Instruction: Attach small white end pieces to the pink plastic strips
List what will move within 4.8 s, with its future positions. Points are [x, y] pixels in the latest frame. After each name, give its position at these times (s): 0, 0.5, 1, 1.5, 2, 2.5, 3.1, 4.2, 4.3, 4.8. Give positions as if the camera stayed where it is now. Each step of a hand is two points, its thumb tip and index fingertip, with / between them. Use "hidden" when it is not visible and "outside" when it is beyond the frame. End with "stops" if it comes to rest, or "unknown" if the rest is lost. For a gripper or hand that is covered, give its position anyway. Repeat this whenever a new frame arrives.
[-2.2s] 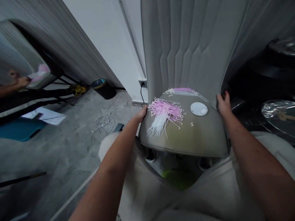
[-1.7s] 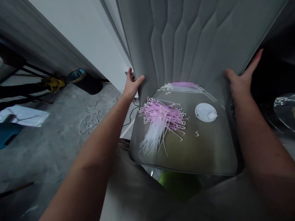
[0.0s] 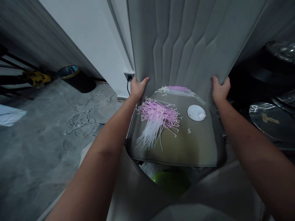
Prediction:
grey padded chair: [178, 87] [178, 87] [179, 87] [183, 86] stops
left hand: [149, 78]/[143, 76] [148, 78]/[142, 77] [148, 75]/[134, 62] [178, 95]/[178, 94] [178, 96]/[175, 93] [179, 95]/[176, 93] [200, 97]/[198, 96] [203, 144]/[200, 136] [198, 136]/[200, 132] [208, 150]/[212, 142]
right hand: [213, 79]/[219, 75] [215, 77]/[218, 77] [214, 77]/[216, 77] [213, 76]/[217, 79] [213, 75]/[216, 78] [214, 75]/[216, 78] [213, 75]/[216, 78] [226, 82]/[228, 72] [222, 94]/[224, 77] [198, 149]/[195, 124]

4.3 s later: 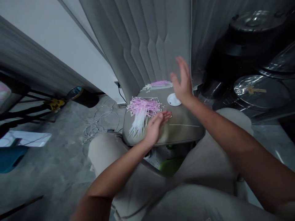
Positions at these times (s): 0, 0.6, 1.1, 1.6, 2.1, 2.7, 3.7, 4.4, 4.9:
left hand: [163, 114]/[169, 112] [161, 120]/[172, 116] [153, 118]/[163, 113] [176, 120]/[182, 113] [167, 124]/[179, 126] [68, 114]/[87, 118] unknown
right hand: [174, 77]/[174, 63] [159, 122]/[152, 104] [154, 138]/[152, 116] [182, 101]/[157, 95] unknown

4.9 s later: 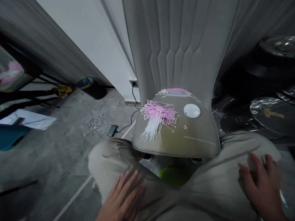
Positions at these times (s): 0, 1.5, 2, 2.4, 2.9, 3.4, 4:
thin pale plastic strip: [200, 140] [200, 140] [200, 140] [200, 140] [193, 139] [188, 139] [188, 140]
left hand: [134, 192]/[141, 177] [155, 105]/[155, 105] [170, 134]/[171, 133] [179, 137]/[182, 133] [182, 142]/[183, 139] [178, 139]/[179, 134] [177, 139]/[177, 133]

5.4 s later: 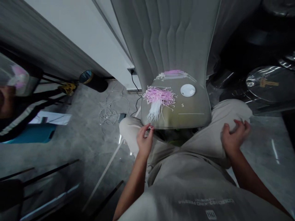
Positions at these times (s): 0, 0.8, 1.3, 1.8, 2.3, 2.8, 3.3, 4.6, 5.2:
left hand: [153, 128]/[151, 125] [173, 125]/[175, 122] [181, 120]/[184, 120] [177, 112]/[179, 111] [174, 112]/[178, 110] [170, 110]/[171, 106] [176, 111]/[176, 109] [175, 112]/[177, 110] [173, 111]/[174, 109]
right hand: [228, 125]/[234, 120] [231, 141]/[237, 135] [228, 138]/[234, 132] [230, 138]/[238, 131] [234, 141]/[243, 135] [234, 140]/[239, 134] [231, 132]/[248, 121] [204, 92]/[208, 90] [202, 90]/[202, 87]

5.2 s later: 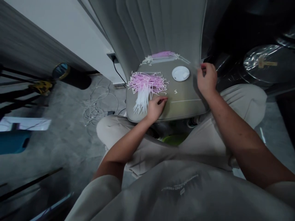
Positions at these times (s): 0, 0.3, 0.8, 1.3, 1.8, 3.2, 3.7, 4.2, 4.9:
right hand: [198, 71]/[199, 68] [173, 103]/[172, 95] [173, 99]/[172, 101] [172, 98]/[170, 97] [171, 101]/[170, 102] [171, 101]/[170, 103] stops

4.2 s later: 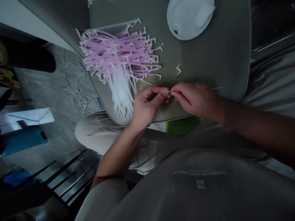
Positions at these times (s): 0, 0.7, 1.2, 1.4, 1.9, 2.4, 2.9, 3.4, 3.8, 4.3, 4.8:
left hand: [169, 90]/[169, 92] [169, 91]/[168, 91] [170, 91]/[169, 93] [169, 92]/[169, 92] [169, 92]/[170, 93] [169, 93]/[170, 94] [169, 95]/[170, 96] [168, 92]/[171, 91] [167, 93]/[170, 88] [167, 93]/[172, 88] [168, 95]/[175, 87]
right hand: [173, 94]/[171, 95] [173, 94]/[172, 96] [174, 94]/[172, 96] [173, 94]/[172, 96] [173, 95]/[173, 98] [174, 95]/[174, 100] [174, 96]/[174, 100] [174, 94]/[171, 96] stops

